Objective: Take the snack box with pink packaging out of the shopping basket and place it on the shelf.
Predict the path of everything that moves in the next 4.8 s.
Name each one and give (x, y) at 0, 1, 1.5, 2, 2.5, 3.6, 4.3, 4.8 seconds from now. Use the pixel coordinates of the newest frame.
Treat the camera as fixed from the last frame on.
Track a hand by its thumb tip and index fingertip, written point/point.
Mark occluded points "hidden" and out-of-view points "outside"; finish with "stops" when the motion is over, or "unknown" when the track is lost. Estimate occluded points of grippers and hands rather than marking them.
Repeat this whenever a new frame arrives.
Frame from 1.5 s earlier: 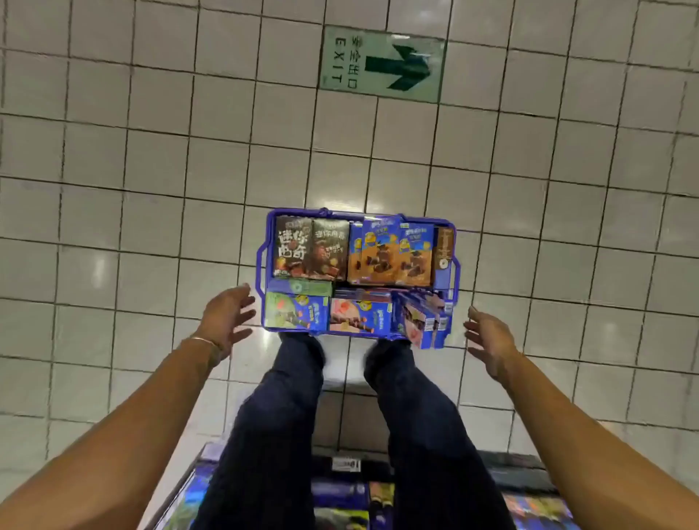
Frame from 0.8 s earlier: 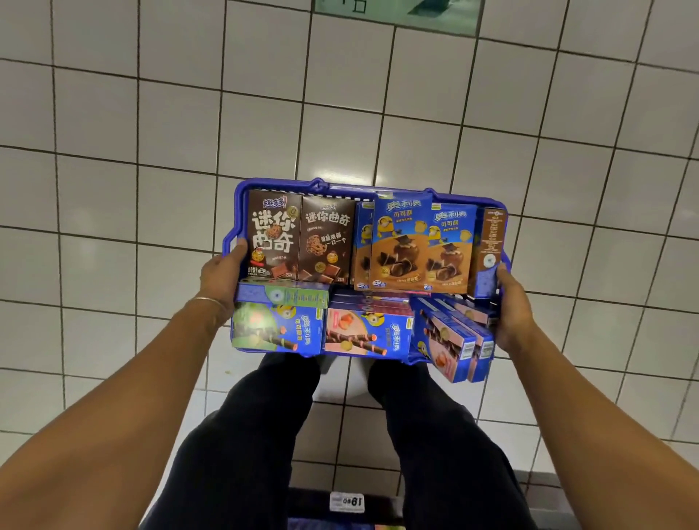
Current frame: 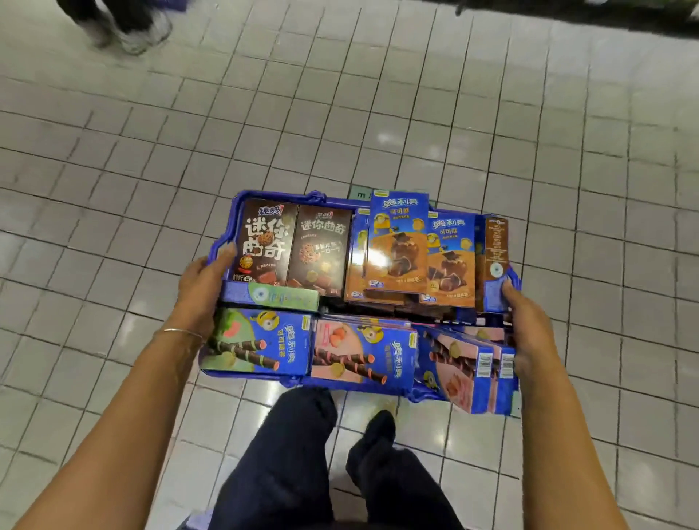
blue shopping basket: (363, 297) outside outside outside outside outside outside outside
pink and blue wafer roll box: (457, 369) (457, 369) (457, 369) (457, 369) (457, 369) (457, 369) outside outside
pink and blue wafer roll box: (502, 372) (502, 372) (502, 372) (502, 372) (502, 372) (502, 372) outside outside
left hand: (235, 245)/(235, 260) outside outside outside outside outside outside outside
right hand: (501, 281)/(490, 297) outside outside outside outside outside outside outside

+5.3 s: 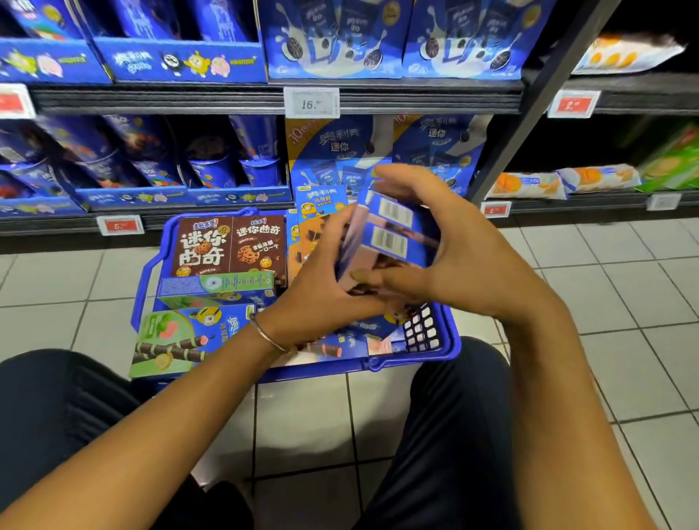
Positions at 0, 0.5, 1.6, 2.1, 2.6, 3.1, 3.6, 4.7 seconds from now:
pink and blue wafer roll box: (339, 341) (339, 341) outside hidden hidden hidden hidden hidden
pink and blue wafer roll box: (377, 254) (302, 252) outside hidden hidden hidden hidden hidden
pink and blue wafer roll box: (393, 216) (344, 232) outside hidden hidden hidden hidden hidden
left hand: (395, 298)/(369, 218) (294, 225)/(317, 224) outside unknown
right hand: (370, 277)/(377, 174) (351, 215)/(324, 211) outside unknown

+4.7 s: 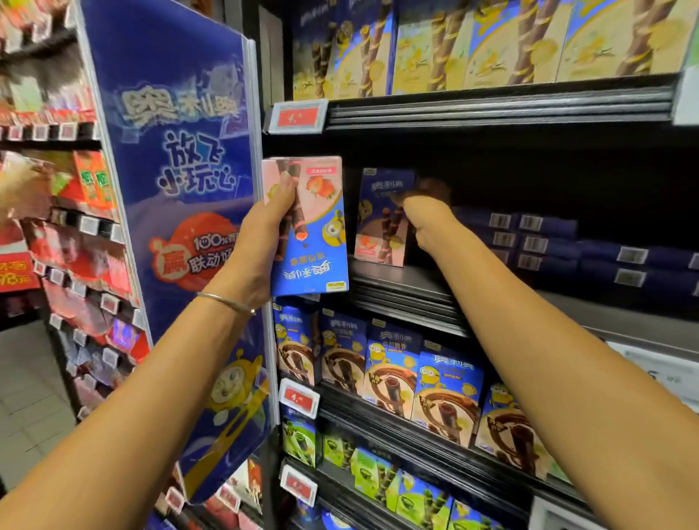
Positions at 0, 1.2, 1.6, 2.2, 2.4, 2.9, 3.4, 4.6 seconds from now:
pink and blue wafer roll box: (384, 216) (370, 210) (373, 208) (369, 191) stops
pink and blue wafer roll box: (309, 226) (314, 217) (316, 218) (327, 222) (336, 229) (372, 226) (413, 205) (349, 193)
pink and blue wafer roll box: (306, 226) (309, 217) (311, 218) (322, 222) (331, 229) (324, 223) (329, 210) (339, 216)
left hand: (292, 184)/(320, 200) (296, 174)/(319, 192) (300, 173)/(320, 193) (310, 177)/(336, 197) (315, 178)/(342, 197) (318, 176)/(364, 208) (312, 170)/(331, 202) (347, 183)/(348, 208)
right hand: (397, 204)/(391, 205) (376, 217)/(385, 216) (387, 231)/(393, 231) (360, 186)/(360, 201) (345, 233)/(361, 216) (385, 222)/(396, 226) (420, 207)/(430, 207) (366, 200)/(404, 218)

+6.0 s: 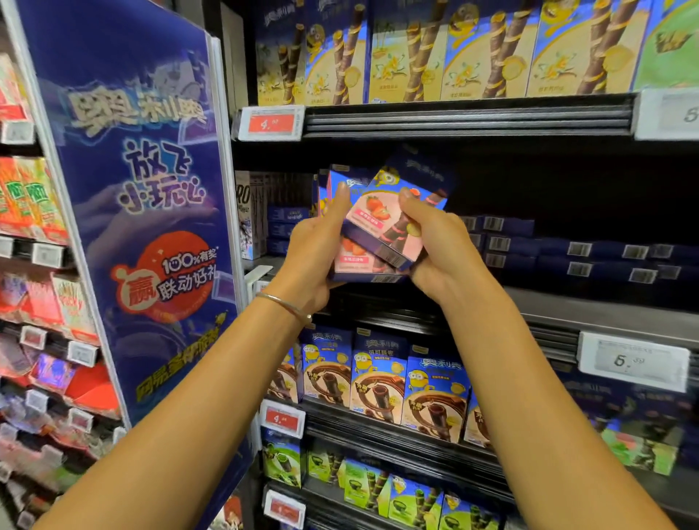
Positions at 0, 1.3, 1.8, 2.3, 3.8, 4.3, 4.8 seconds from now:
pink and blue wafer roll box: (398, 208) (380, 219) (378, 219) (376, 220) (384, 222) stops
pink and blue wafer roll box: (355, 229) (314, 224) (317, 224) (320, 224) hidden hidden (432, 226)
pink and blue wafer roll box: (323, 197) (267, 195) (271, 193) (275, 192) (326, 208) (326, 207) (357, 204)
left hand: (352, 188)/(370, 221) (287, 202)/(292, 212) unknown
right hand: (393, 201)/(384, 212) (394, 227)/(396, 230) unknown

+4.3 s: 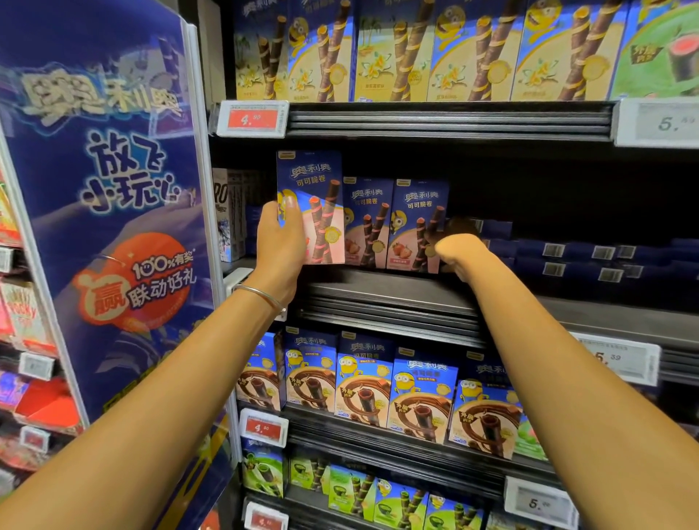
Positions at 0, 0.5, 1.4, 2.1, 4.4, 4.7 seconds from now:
pink and blue wafer roll box: hidden (417, 227) (485, 234) (473, 231) hidden (471, 230)
pink and blue wafer roll box: (310, 208) (342, 205) (366, 222) stops
left hand: (284, 193)/(297, 210) (317, 189)/(326, 210) (406, 226)/(403, 164) (392, 238)/(401, 175) (384, 231)/(373, 177) (392, 236)/(406, 165)

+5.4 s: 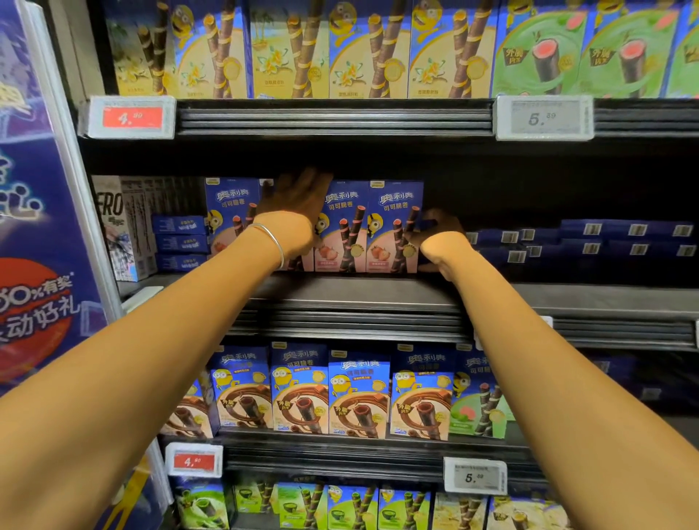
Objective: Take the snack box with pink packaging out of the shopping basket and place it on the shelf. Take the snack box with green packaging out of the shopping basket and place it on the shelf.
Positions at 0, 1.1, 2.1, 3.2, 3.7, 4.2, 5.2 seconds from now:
left hand: (315, 241)/(325, 170) (336, 198)/(281, 184) outside outside outside outside outside
right hand: (407, 233)/(413, 222) (422, 212)/(427, 215) outside outside outside outside outside

